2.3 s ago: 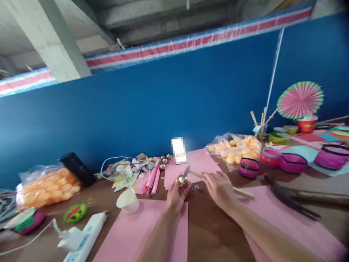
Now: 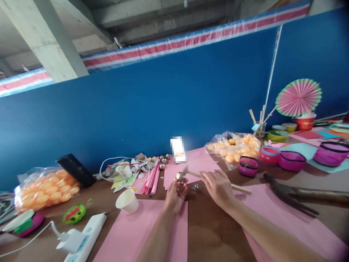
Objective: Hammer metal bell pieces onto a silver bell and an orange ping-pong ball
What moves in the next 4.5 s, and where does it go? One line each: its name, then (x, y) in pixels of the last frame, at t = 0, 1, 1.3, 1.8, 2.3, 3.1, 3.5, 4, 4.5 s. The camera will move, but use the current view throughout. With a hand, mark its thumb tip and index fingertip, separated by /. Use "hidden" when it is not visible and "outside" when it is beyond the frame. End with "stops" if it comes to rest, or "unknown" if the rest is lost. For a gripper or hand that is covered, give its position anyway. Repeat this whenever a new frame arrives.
small wooden-handled hammer: (213, 180) (213, 179) (213, 178) (213, 180) (214, 179) (228, 177) stops
right hand: (204, 177)/(201, 174) (205, 177)/(201, 173) (205, 176)/(202, 172) (205, 177)/(202, 174) (205, 176)/(202, 173) (217, 173)/(214, 171) (207, 179)/(208, 180) stops

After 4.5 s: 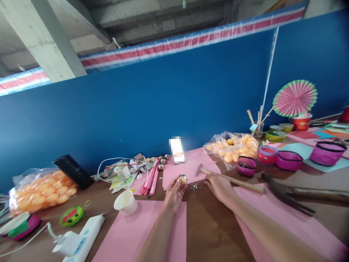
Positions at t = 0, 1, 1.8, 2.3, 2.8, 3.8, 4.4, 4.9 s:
orange ping-pong ball with silver metal pieces: (183, 179) (183, 179) (183, 179) (186, 180) (186, 180) (186, 180) (188, 181) (190, 183)
left hand: (180, 179)/(180, 176) (180, 179)/(180, 175) (180, 180)/(180, 175) (182, 180)/(183, 176) (183, 181)/(183, 176) (183, 181)/(183, 176) (186, 181)/(186, 174) (190, 184)/(189, 176)
right hand: (207, 181)/(208, 182) (208, 180)/(208, 183) (206, 179)/(205, 180) (206, 179)/(203, 179) (204, 179)/(200, 179) (202, 178)/(201, 180) (198, 181)/(198, 183) (196, 183)/(195, 185)

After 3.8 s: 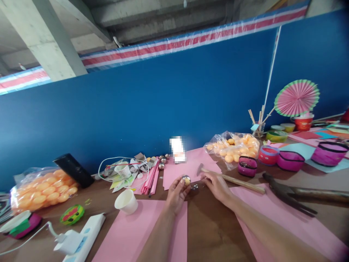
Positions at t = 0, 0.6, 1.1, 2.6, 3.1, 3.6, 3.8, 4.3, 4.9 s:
orange ping-pong ball with silver metal pieces: (187, 180) (189, 181) (191, 183) stops
left hand: (183, 180)/(184, 176) (187, 181)/(186, 174) (191, 184)/(190, 176) (192, 185)/(191, 176) (193, 185)/(192, 177) (194, 186)/(192, 177) (194, 186)/(193, 178) (194, 186)/(193, 177) (191, 183)/(191, 177)
right hand: (203, 178)/(201, 180) (199, 181)/(199, 183) (197, 183)/(196, 184) (197, 184)/(196, 186) (197, 184)/(197, 186) (197, 184)/(196, 185) (197, 184)/(197, 184) (196, 183)/(197, 185) (197, 181)/(197, 181)

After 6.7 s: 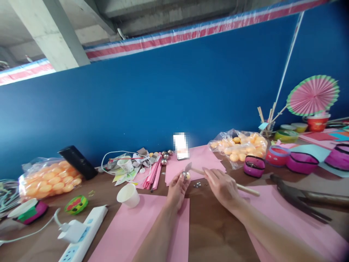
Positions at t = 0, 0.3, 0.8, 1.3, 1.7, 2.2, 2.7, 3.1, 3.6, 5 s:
small wooden-handled hammer: (217, 178) (217, 179) (217, 179) (217, 180) (217, 179) (217, 179) (233, 175) stops
orange ping-pong ball with silver metal pieces: (186, 175) (186, 176) (186, 175) (186, 176) (187, 176) (186, 176) (187, 175) (187, 175) (187, 176) (194, 179)
left hand: (182, 175)/(183, 169) (182, 174)/(183, 170) (181, 173)/(183, 174) (182, 173)/(184, 173) (183, 174)/(184, 170) (183, 175)/(184, 169) (183, 174)/(184, 169) (183, 174)/(184, 170) (183, 174)/(184, 170) (193, 179)/(192, 172)
right hand: (207, 175)/(203, 169) (207, 176)/(203, 168) (208, 174)/(204, 168) (207, 176)/(203, 169) (207, 176)/(204, 169) (207, 175)/(204, 169) (217, 169)/(215, 166) (213, 171)/(208, 169) (210, 176)/(208, 179) (201, 179)/(202, 180)

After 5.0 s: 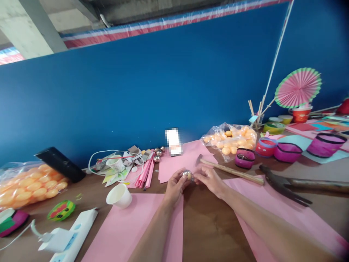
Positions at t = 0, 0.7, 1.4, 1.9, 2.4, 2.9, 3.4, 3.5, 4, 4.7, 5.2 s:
orange ping-pong ball with silver metal pieces: (187, 175) (188, 176) (188, 176) (188, 176) (188, 176) (189, 176) (189, 176) (188, 176) (187, 176) (185, 175) (178, 171)
left hand: (186, 175)/(185, 168) (188, 177)/(188, 169) (188, 177)/(188, 170) (189, 178)/(188, 169) (189, 178)/(188, 169) (190, 178)/(189, 169) (189, 178)/(188, 169) (188, 176)/(188, 169) (188, 177)/(188, 171) (180, 172)/(182, 167) (174, 171)/(176, 165)
right hand: (194, 175)/(194, 175) (193, 176)/(193, 178) (193, 176)/(193, 178) (194, 177)/(194, 179) (194, 177)/(195, 178) (194, 177)/(195, 178) (193, 176)/(194, 177) (194, 175)/(193, 176) (193, 177)/(193, 177) (207, 167)/(204, 162) (212, 164)/(209, 163)

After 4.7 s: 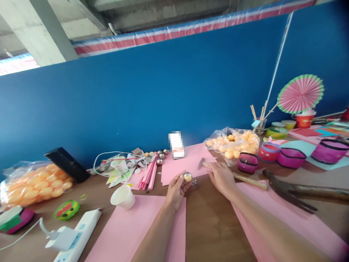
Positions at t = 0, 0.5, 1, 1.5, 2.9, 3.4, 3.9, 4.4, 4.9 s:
small wooden-handled hammer: (230, 174) (227, 173) (213, 178) (214, 176) (231, 175) stops
orange ping-pong ball with silver metal pieces: (188, 178) (181, 173) (181, 175) (182, 174) (182, 175) (183, 176) stops
right hand: (210, 170)/(207, 165) (215, 168)/(212, 167) (205, 175)/(197, 168) (205, 175)/(198, 167) (219, 167)/(213, 164) (204, 181)/(200, 182) stops

